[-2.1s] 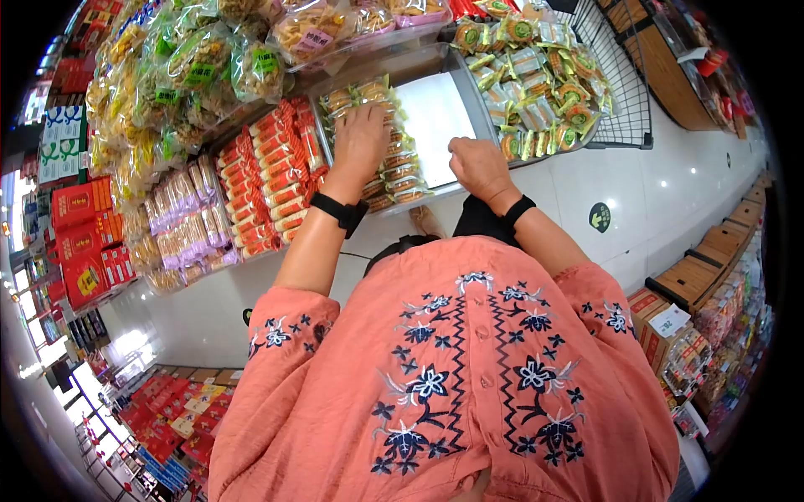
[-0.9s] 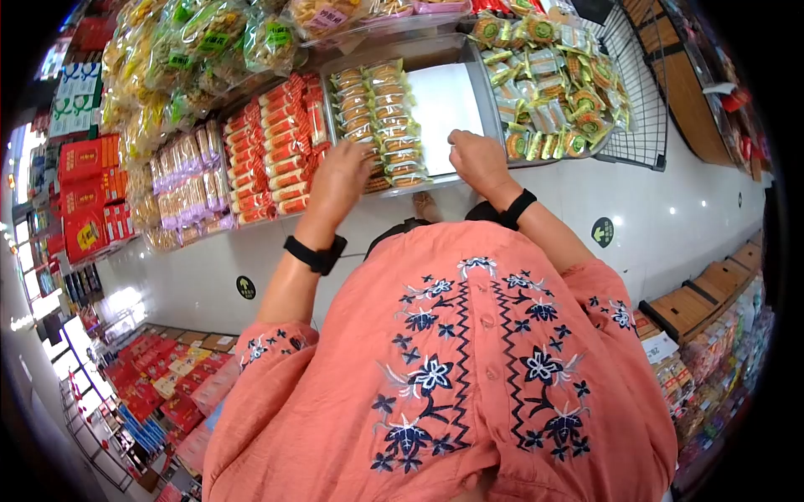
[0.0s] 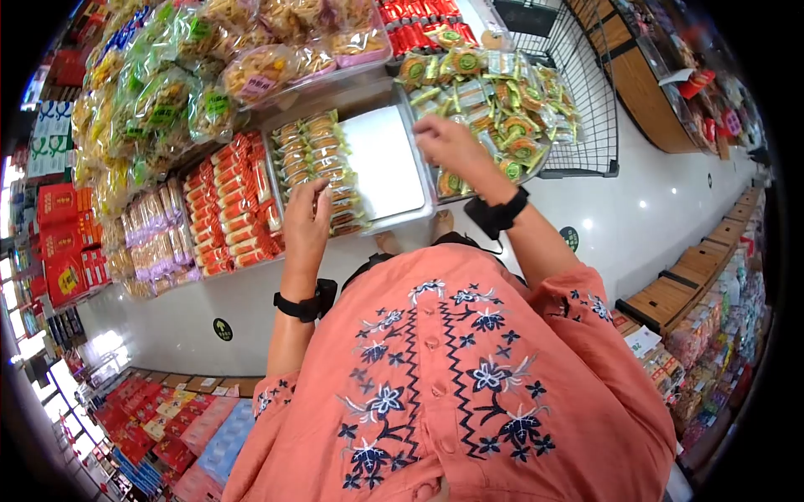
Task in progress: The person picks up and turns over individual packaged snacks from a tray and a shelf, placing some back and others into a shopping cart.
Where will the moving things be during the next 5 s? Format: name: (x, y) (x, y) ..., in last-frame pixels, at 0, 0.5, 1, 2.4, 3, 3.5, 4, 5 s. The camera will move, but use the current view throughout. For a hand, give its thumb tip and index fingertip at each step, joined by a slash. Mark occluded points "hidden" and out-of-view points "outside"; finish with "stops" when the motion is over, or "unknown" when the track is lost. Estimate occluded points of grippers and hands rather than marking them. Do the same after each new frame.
round pastry in green-edged wrapper: (471, 123) (466, 126) (459, 128) (353, 134) (345, 112) stops
left hand: (328, 192)/(325, 184) (385, 180)/(382, 172) (425, 167)/(417, 153) (347, 141)/(342, 133) (316, 159)/(306, 151) (316, 168)/(306, 160) (320, 168)/(312, 160) (367, 156)/(372, 160)
right hand: (418, 140)/(414, 134) (474, 151)/(485, 143) (463, 126)/(465, 123) (365, 136)/(371, 130) (357, 114)/(358, 101) (354, 111)/(358, 102) (361, 121)/(368, 110) (468, 70)/(471, 54)

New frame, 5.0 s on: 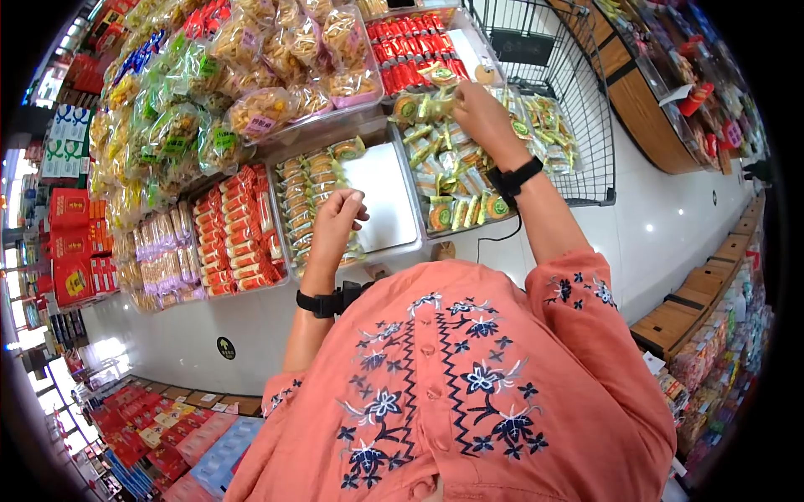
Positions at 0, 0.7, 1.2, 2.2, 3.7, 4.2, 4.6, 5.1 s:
round pastry in green-edged wrapper: (447, 102) (396, 142) (373, 150) (356, 173) (349, 152) stops
left hand: (358, 194)/(363, 198) (377, 157)/(382, 153) (351, 160)/(358, 156) (346, 192)/(337, 176) (336, 158)/(333, 151) (340, 162)/(335, 148) (341, 164)/(336, 152) (351, 181)/(341, 171)
right hand: (456, 109)/(458, 92) (416, 139)/(409, 137) (396, 143)/(391, 143) (389, 155)/(382, 154) (361, 154)/(365, 150) (366, 148)/(368, 142) (413, 98)/(412, 86) (410, 101)/(397, 91)

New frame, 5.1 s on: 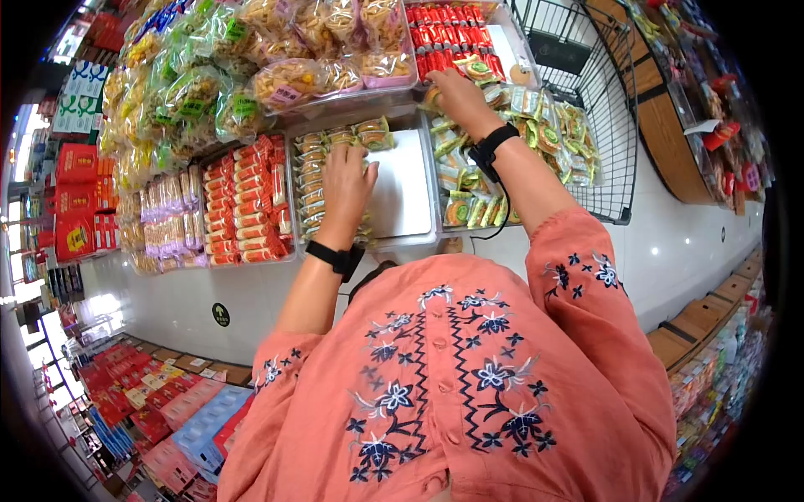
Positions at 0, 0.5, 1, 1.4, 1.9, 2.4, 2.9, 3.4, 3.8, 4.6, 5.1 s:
round pastry in green-edged wrapper: (433, 97) (438, 109) (448, 143) (447, 163) (444, 163) (422, 157) (418, 160) (420, 165) (419, 166) (413, 164) (407, 170)
left hand: (373, 165)/(365, 153) (384, 181)/(374, 171) (411, 162)/(409, 154) (438, 177)/(435, 164) (426, 172)/(428, 160) (391, 160)/(401, 153) (394, 175)/(398, 147) (415, 180)/(413, 178) (403, 176)/(409, 185) (387, 169)/(402, 176) (401, 183)/(399, 152)
right hand: (443, 91)/(431, 79) (447, 102)/(445, 96) (469, 126)/(468, 129) (474, 146)/(471, 150) (476, 150)/(475, 154) (454, 156)/(445, 152) (450, 155)/(432, 151) (455, 159)/(436, 169) (446, 163)/(435, 170) (438, 156)/(424, 172) (433, 158)/(422, 185)

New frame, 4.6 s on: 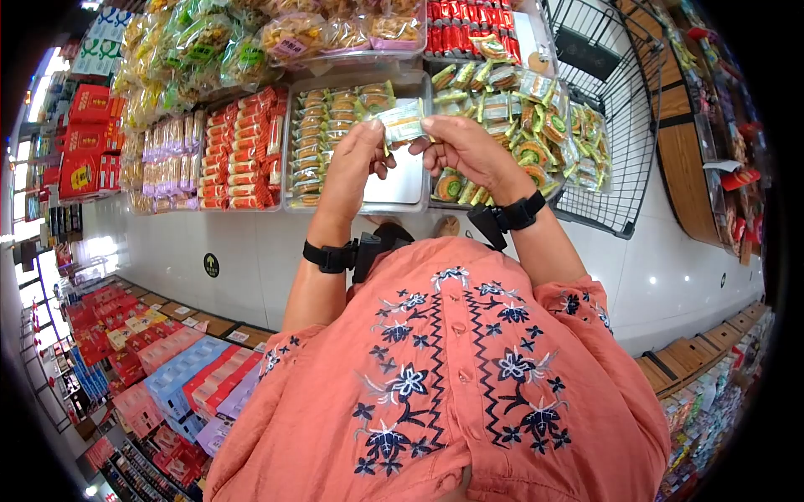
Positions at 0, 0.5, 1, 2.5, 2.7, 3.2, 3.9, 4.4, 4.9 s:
round pastry in green-edged wrapper: (402, 123) (396, 129) (392, 135) (382, 112) stops
left hand: (372, 123)/(388, 134) (383, 138)/(388, 109) (374, 129)/(381, 125) (377, 119)/(375, 103) (374, 117)/(374, 100) (362, 111)/(366, 98) (371, 115)/(371, 92) (371, 125)/(367, 99) (367, 149)/(358, 127)
right hand: (428, 117)/(413, 134) (426, 121)/(410, 147) (418, 128)/(408, 167) (399, 129)/(408, 113) (392, 123)/(401, 108) (381, 112)/(387, 96) (404, 91)/(403, 88) (486, 43)/(502, 33) (483, 47)/(499, 36)

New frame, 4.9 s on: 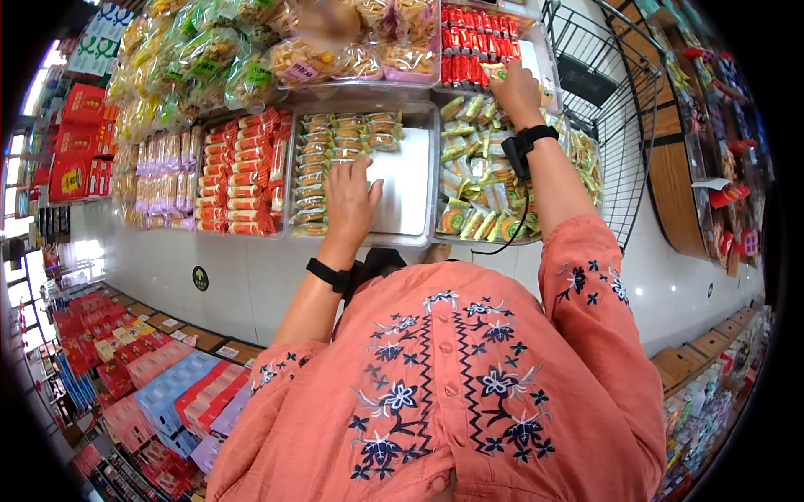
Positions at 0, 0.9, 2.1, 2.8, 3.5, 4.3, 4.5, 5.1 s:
round pastry in green-edged wrapper: (498, 73) (423, 143) (407, 161) (388, 164) (390, 170) (391, 173) (393, 160) (380, 152)
left hand: (377, 184)/(369, 161) (423, 183)/(409, 149) (408, 188)/(393, 158) (369, 165)/(386, 167) (365, 166)/(375, 161) (355, 164)/(354, 163) (357, 169)/(355, 166) (387, 165)/(381, 158)
right hand: (492, 80)/(509, 69) (447, 142)/(424, 130) (429, 160)/(405, 145) (415, 154)/(409, 156) (412, 165)/(416, 171) (410, 169)/(413, 171) (412, 162)/(417, 163) (400, 155)/(404, 146)

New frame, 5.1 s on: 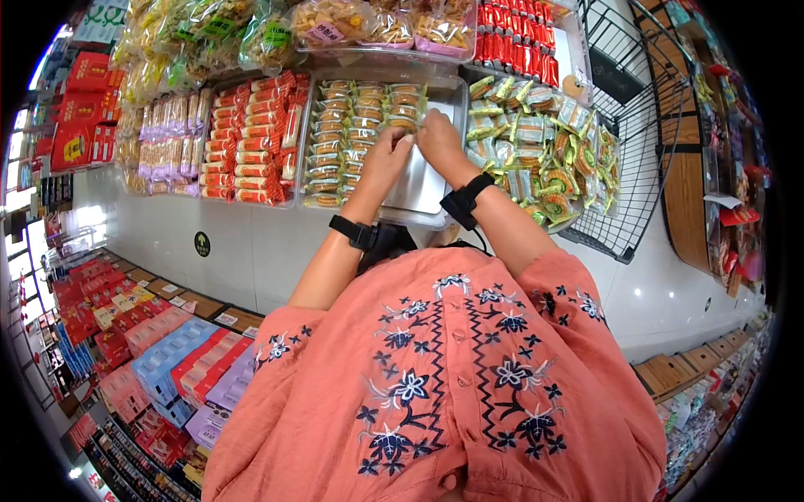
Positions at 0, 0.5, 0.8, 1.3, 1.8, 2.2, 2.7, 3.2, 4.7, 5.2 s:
round pastry in green-edged wrapper: (573, 115) (573, 115) (573, 115) (573, 115) (573, 115) (573, 115) (591, 127) (553, 126) (459, 123) (418, 142)
left hand: (410, 138)/(403, 131) (412, 131)/(407, 123) (410, 135)/(403, 131) (415, 137)/(410, 137) (416, 149)/(409, 141) (413, 154)/(407, 147) (410, 160)/(406, 152) (480, 144)/(481, 132) (449, 134)/(444, 113) (410, 170)/(400, 162)
right hand: (423, 130)/(427, 121) (415, 124)/(419, 119) (422, 125)/(429, 116) (476, 132)/(470, 124) (614, 120)/(604, 104) (599, 122)/(594, 112) (624, 132)/(619, 125) (595, 121)/(585, 111) (489, 126)/(478, 111) (432, 146)/(434, 132)

